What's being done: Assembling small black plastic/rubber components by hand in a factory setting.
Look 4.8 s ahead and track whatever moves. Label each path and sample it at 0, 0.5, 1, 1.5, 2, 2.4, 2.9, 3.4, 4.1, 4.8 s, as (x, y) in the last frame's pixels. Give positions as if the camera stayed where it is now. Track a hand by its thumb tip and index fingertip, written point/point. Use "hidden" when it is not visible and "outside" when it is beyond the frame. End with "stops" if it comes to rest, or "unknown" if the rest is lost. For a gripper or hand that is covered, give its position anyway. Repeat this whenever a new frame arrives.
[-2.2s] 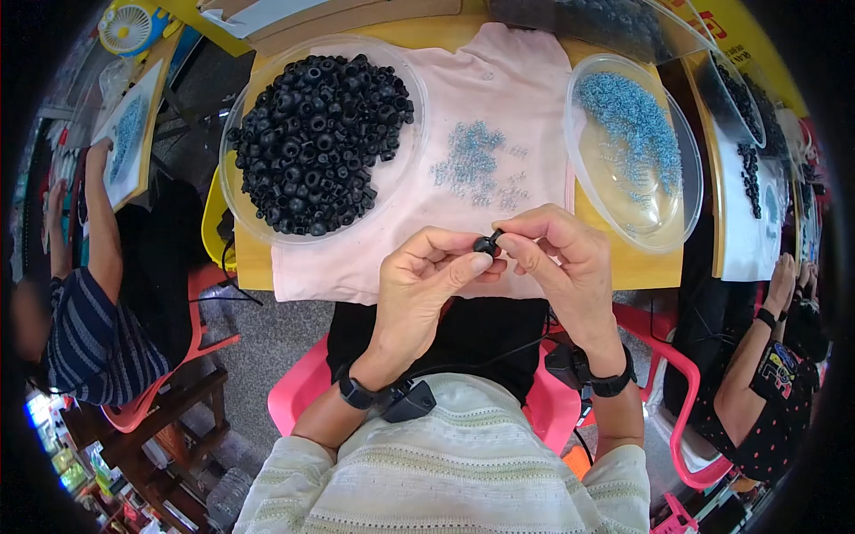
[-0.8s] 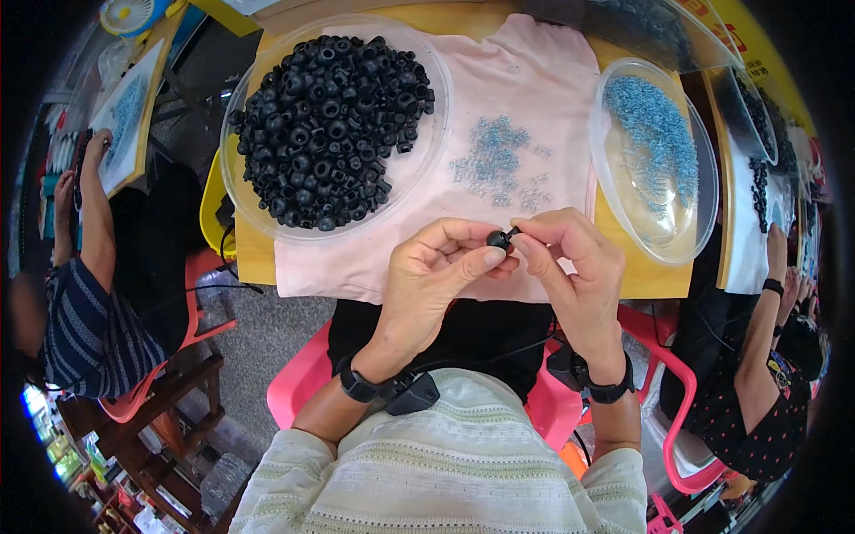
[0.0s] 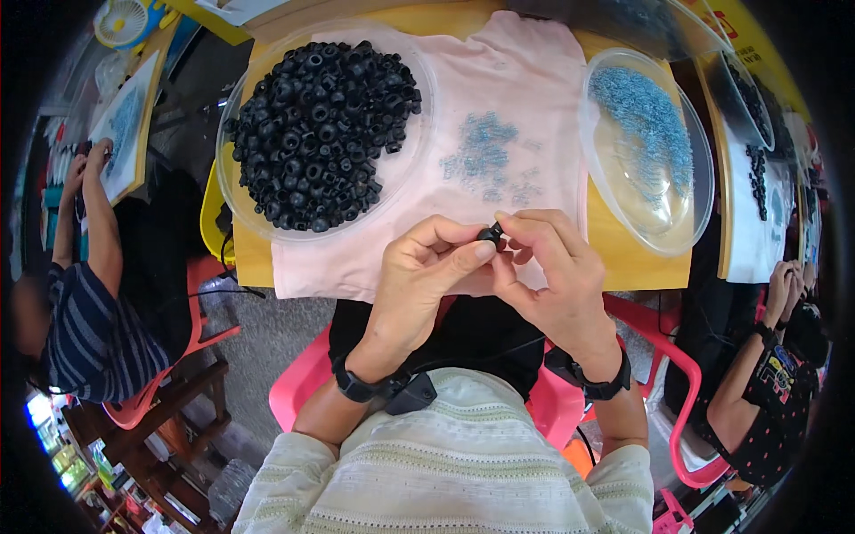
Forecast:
black round cord lock with plunger: (490, 236) (490, 243) (489, 239) (495, 245) (494, 259) (492, 250) (490, 263) (488, 278) (483, 252) hidden
left hand: (480, 248)/(483, 234) (473, 245)/(485, 243) (472, 237)/(485, 233) (476, 242)/(492, 243) (482, 254)/(490, 255) (473, 240)/(489, 239) (484, 262)/(493, 259) (476, 276)/(502, 289) (440, 230)/(497, 237) (539, 268)/(552, 244)
right hand: (501, 255)/(508, 222) (499, 260)/(507, 231) (496, 257)/(510, 221) (499, 258)/(510, 228) (494, 270)/(502, 245) (498, 257)/(507, 237) (481, 279)/(488, 238) (483, 291)/(492, 255) (480, 265)/(495, 230) (469, 288)/(472, 266)

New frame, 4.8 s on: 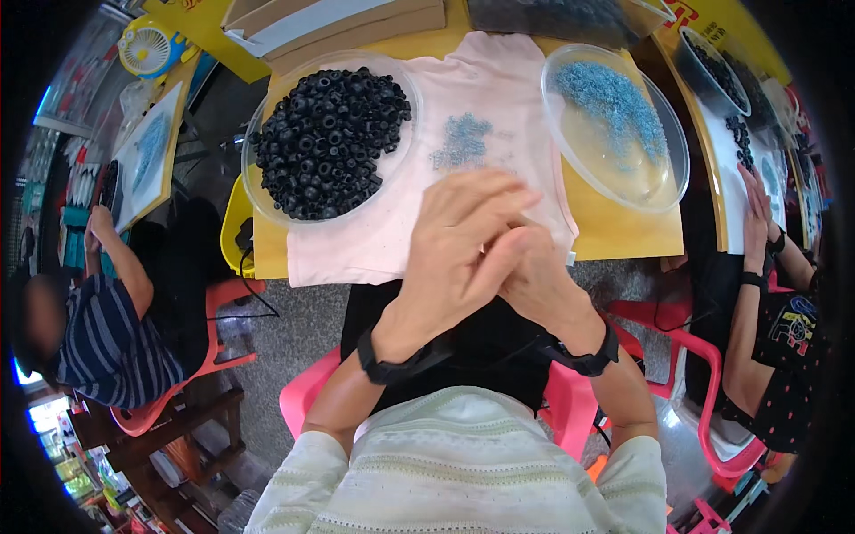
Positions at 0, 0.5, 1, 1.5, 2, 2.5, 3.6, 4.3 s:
black round cord lock with plunger: hidden hidden hidden (482, 208) (473, 225) (460, 225) hidden hidden
left hand: (516, 227)/(525, 204) (496, 211)/(497, 218) (493, 211)/(499, 218) (468, 251)/(461, 210) (467, 239)/(463, 212) (454, 235)/(456, 210) (460, 245)/(473, 225) (484, 271)/(483, 227)
right hand: (462, 265)/(463, 245) (459, 264)/(456, 248) (464, 261)/(461, 250) (479, 212)/(452, 210) (480, 222)/(448, 234) (481, 246)/(470, 215) (457, 173)/(472, 140) (484, 186)/(499, 138)

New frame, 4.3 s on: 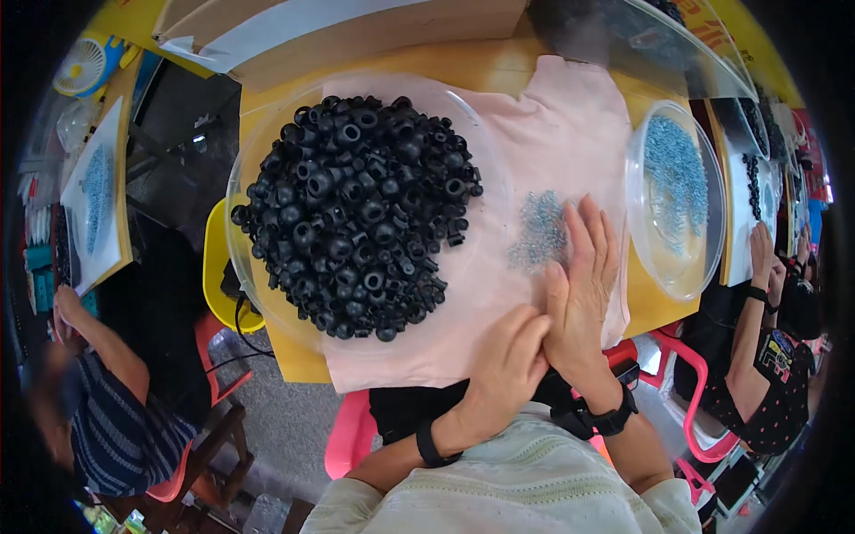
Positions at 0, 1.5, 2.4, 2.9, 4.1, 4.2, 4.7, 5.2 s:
black round cord lock with plunger: hidden (533, 331) (707, 5) hidden hidden hidden hidden hidden
black round cord lock body: hidden hidden hidden hidden (537, 320) (546, 334) (566, 362) (559, 365)
small metal spring: hidden hidden hidden hidden hidden hidden (595, 358) (552, 350)
left hand: (538, 348)/(546, 315) (514, 336)/(516, 307) (364, 282)/(369, 248) (453, 216)/(461, 185) (522, 338)/(523, 296) (530, 353)/(536, 310) (557, 373)/(559, 339) (548, 377)/(550, 352)
right hand: (550, 269)/(572, 211) (556, 347)/(558, 318) (713, 15)/(709, 1) (636, 270)/(637, 257) (597, 285)/(597, 280) (596, 287)/(595, 277) (606, 360)/(608, 343) (573, 380)/(582, 373)

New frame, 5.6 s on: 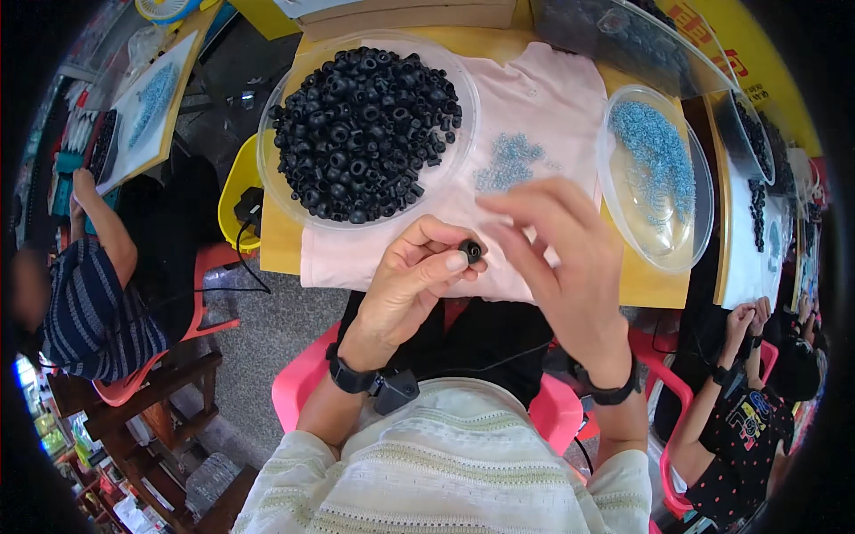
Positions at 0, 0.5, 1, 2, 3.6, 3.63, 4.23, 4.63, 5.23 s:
black round cord lock body: (470, 251) (464, 277) (490, 269) (535, 275) (539, 274) (539, 274) (535, 278) (544, 282) (540, 275)
small metal spring: (474, 250) (468, 279) (493, 268) hidden hidden hidden hidden hidden hidden
small black plunger: hidden hidden (510, 221) (555, 270) (553, 264) (553, 264) (545, 268) stops
left hand: (455, 259)/(459, 240) (448, 280)/(456, 260) (473, 278)/(485, 251) (528, 289)/(527, 260) (523, 284)/(534, 260) (523, 284)/(533, 260) (519, 281)/(521, 272) (528, 288)/(535, 277) (530, 282)/(538, 265)
right hand: (493, 235)/(491, 210) (446, 161)/(443, 160) (517, 229)/(518, 210) (563, 280)/(560, 263) (559, 275)/(554, 252) (559, 275)/(554, 251) (546, 291)/(559, 261) (548, 295)/(565, 265) (541, 289)/(556, 269)

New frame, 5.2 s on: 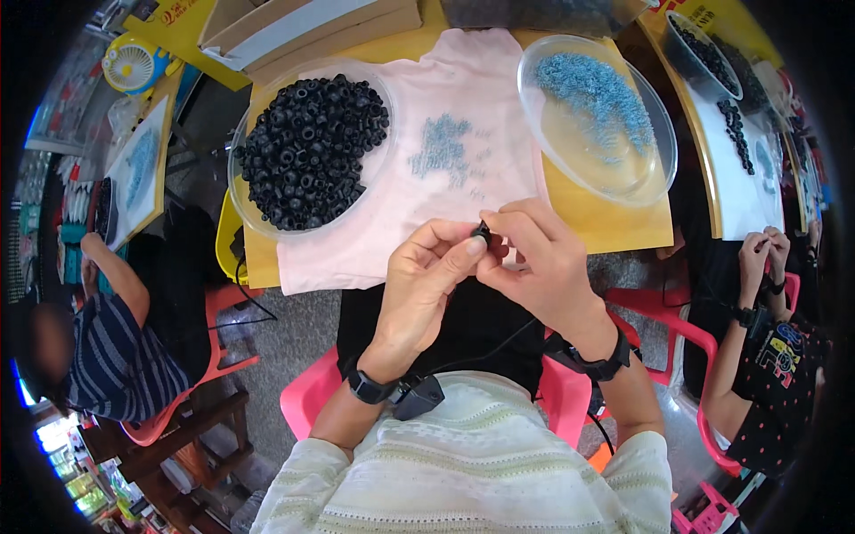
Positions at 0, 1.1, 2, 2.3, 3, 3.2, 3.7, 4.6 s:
black round cord lock body: (481, 236) (474, 250) (474, 277) (487, 277) (488, 219) (544, 90) hidden hidden
left hand: (471, 245)/(478, 228) (456, 233)/(480, 238) (466, 281)/(483, 286) (475, 280)/(494, 281) (420, 230)/(465, 237) (403, 225)/(438, 225) outside/(512, 473) (375, 265)/(386, 248)
right hand: (489, 251)/(492, 226) (476, 263)/(481, 226) (478, 293)/(482, 264) (487, 289)/(502, 273) (484, 229)/(507, 215) (522, 106)/(555, 90) outside (390, 133)/(389, 135)

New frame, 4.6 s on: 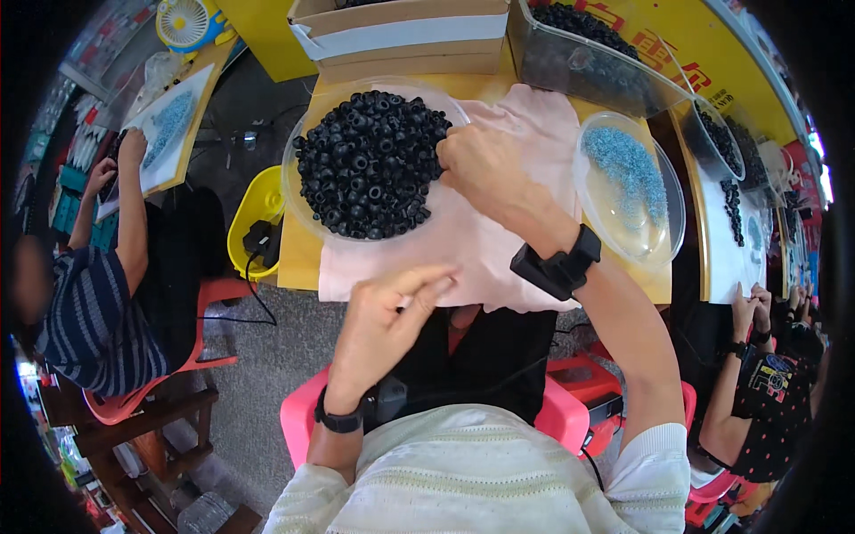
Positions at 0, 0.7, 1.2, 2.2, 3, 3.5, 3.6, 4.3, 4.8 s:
small black plunger: hidden (485, 248) (479, 248) (479, 248) (479, 248) (473, 254) (473, 254) (471, 256) (525, 264)
black round cord lock body: hidden hidden hidden (514, 265) (473, 274) (448, 280) (444, 278) (439, 277) (491, 282)
small metal spring: hidden hidden hidden (530, 265) (481, 274) (452, 279) (447, 277) (442, 276) (495, 281)
left hand: (439, 286)/(449, 271) (383, 205)/(378, 182) (369, 192)/(367, 174) (510, 274)/(510, 248) (492, 305)/(504, 280) (439, 287)/(450, 268) (435, 285)/(445, 265) (430, 286)/(436, 266) (482, 290)/(488, 271)
right hand: (455, 166)/(452, 168) (485, 256)/(492, 246) (556, 246)/(559, 232) (540, 277)/(542, 257) (515, 319)/(511, 290) (491, 266)/(483, 246) (491, 279)/(475, 255) (475, 268)/(482, 258) (532, 271)/(529, 254)

